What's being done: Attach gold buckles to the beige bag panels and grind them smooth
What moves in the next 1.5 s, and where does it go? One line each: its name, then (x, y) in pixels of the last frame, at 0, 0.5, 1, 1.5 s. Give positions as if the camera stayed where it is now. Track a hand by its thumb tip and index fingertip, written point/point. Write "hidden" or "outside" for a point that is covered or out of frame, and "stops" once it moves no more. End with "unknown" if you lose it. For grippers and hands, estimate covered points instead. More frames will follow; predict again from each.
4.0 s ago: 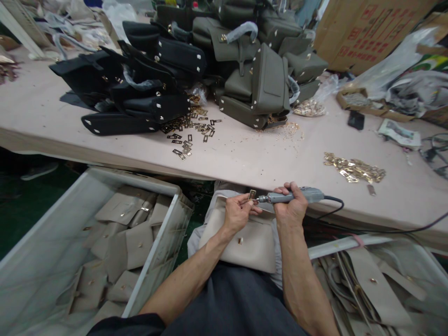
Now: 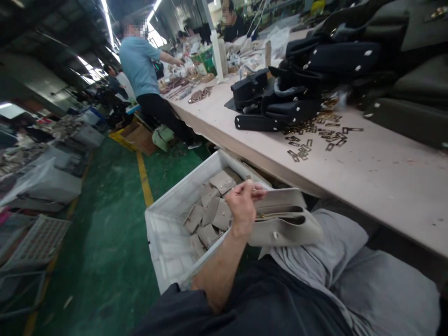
beige handbag: (281, 220) (233, 191) (233, 191) hidden
left hand: (249, 178)/(254, 183) (279, 204)/(276, 202) (386, 264)/(387, 262) (389, 281)/(392, 274)

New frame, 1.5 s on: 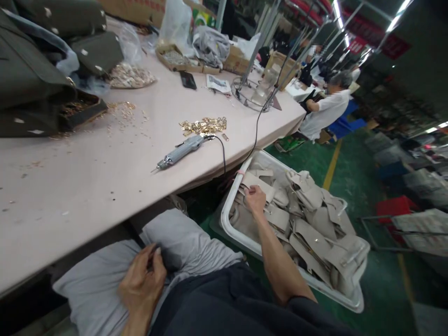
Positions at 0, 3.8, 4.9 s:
beige handbag: (258, 187) (101, 309) (150, 302)
right hand: (246, 191)/(248, 188) (160, 229)/(154, 227) (166, 223)/(160, 215)

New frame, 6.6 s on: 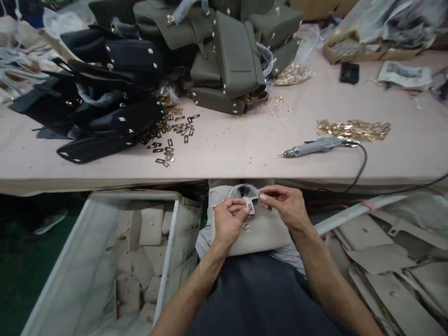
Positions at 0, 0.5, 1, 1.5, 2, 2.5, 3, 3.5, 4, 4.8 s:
beige handbag: (253, 230) (249, 230) (247, 230) (248, 229) (248, 229) (248, 230) (248, 230) (247, 230) (252, 236) (251, 240)
gold buckle: (259, 196) (247, 205) (247, 206) (250, 209) (251, 210) (250, 212) (251, 213) (250, 213) (249, 204) (253, 198)
left hand: (253, 207)/(245, 204) (251, 208)/(246, 204) (251, 206)/(244, 204) (250, 206)/(245, 206) (252, 203)/(247, 210) (249, 206)/(248, 211) (253, 204)/(248, 216) (252, 203)/(246, 214) (254, 209)/(249, 201) (256, 198)/(258, 205)
right hand: (261, 198)/(260, 192) (249, 203)/(247, 201) (249, 201)/(247, 200) (250, 210)/(253, 218) (252, 213)/(255, 222) (250, 215)/(254, 224) (250, 215)/(253, 225) (254, 223)/(251, 212) (252, 198)/(249, 202) (253, 196)/(251, 197)

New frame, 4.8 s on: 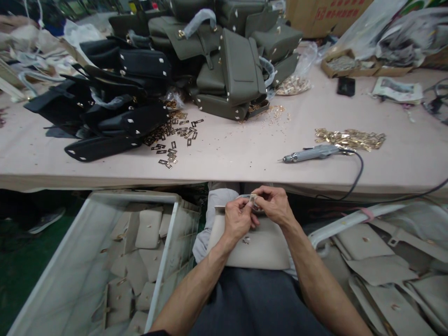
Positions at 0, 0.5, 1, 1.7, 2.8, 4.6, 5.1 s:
beige handbag: (250, 241) (250, 242) (249, 242) (248, 241) (249, 241) (239, 237) (217, 233)
left hand: (256, 200)/(257, 207) (256, 200)/(257, 207) (254, 201)/(257, 207) (252, 196)/(256, 207) (253, 196)/(255, 210) (254, 196)/(254, 206) (242, 190)/(256, 195)
right hand: (253, 198)/(251, 199) (253, 194)/(253, 196) (255, 190)/(255, 200) (253, 196)/(253, 196) (254, 194)/(255, 200) (217, 178)/(216, 174) (149, 175)/(147, 168)

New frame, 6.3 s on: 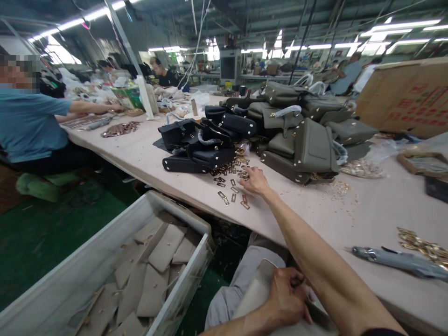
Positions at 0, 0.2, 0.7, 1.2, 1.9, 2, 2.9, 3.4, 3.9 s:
beige handbag: (270, 306) (270, 305) hidden hidden (286, 334) (286, 334) outside outside outside
gold buckle: hidden hidden hidden hidden (306, 280) (307, 281) (308, 277) (309, 274) (319, 281)
bunch of gold buckle plates: (238, 187) (238, 188) (231, 195) (238, 198) (252, 205) stops
rectangular metal buckle plate: hidden hidden hidden hidden hidden hidden (251, 209) (292, 222) (325, 287)
right hand: (239, 181)/(243, 171) (236, 179)/(240, 174) (224, 200)/(227, 188) (226, 208)/(225, 207) (258, 213)/(258, 214) (262, 214)/(261, 214) (253, 214)/(250, 210) (295, 229)/(292, 221) (332, 290)/(329, 290)

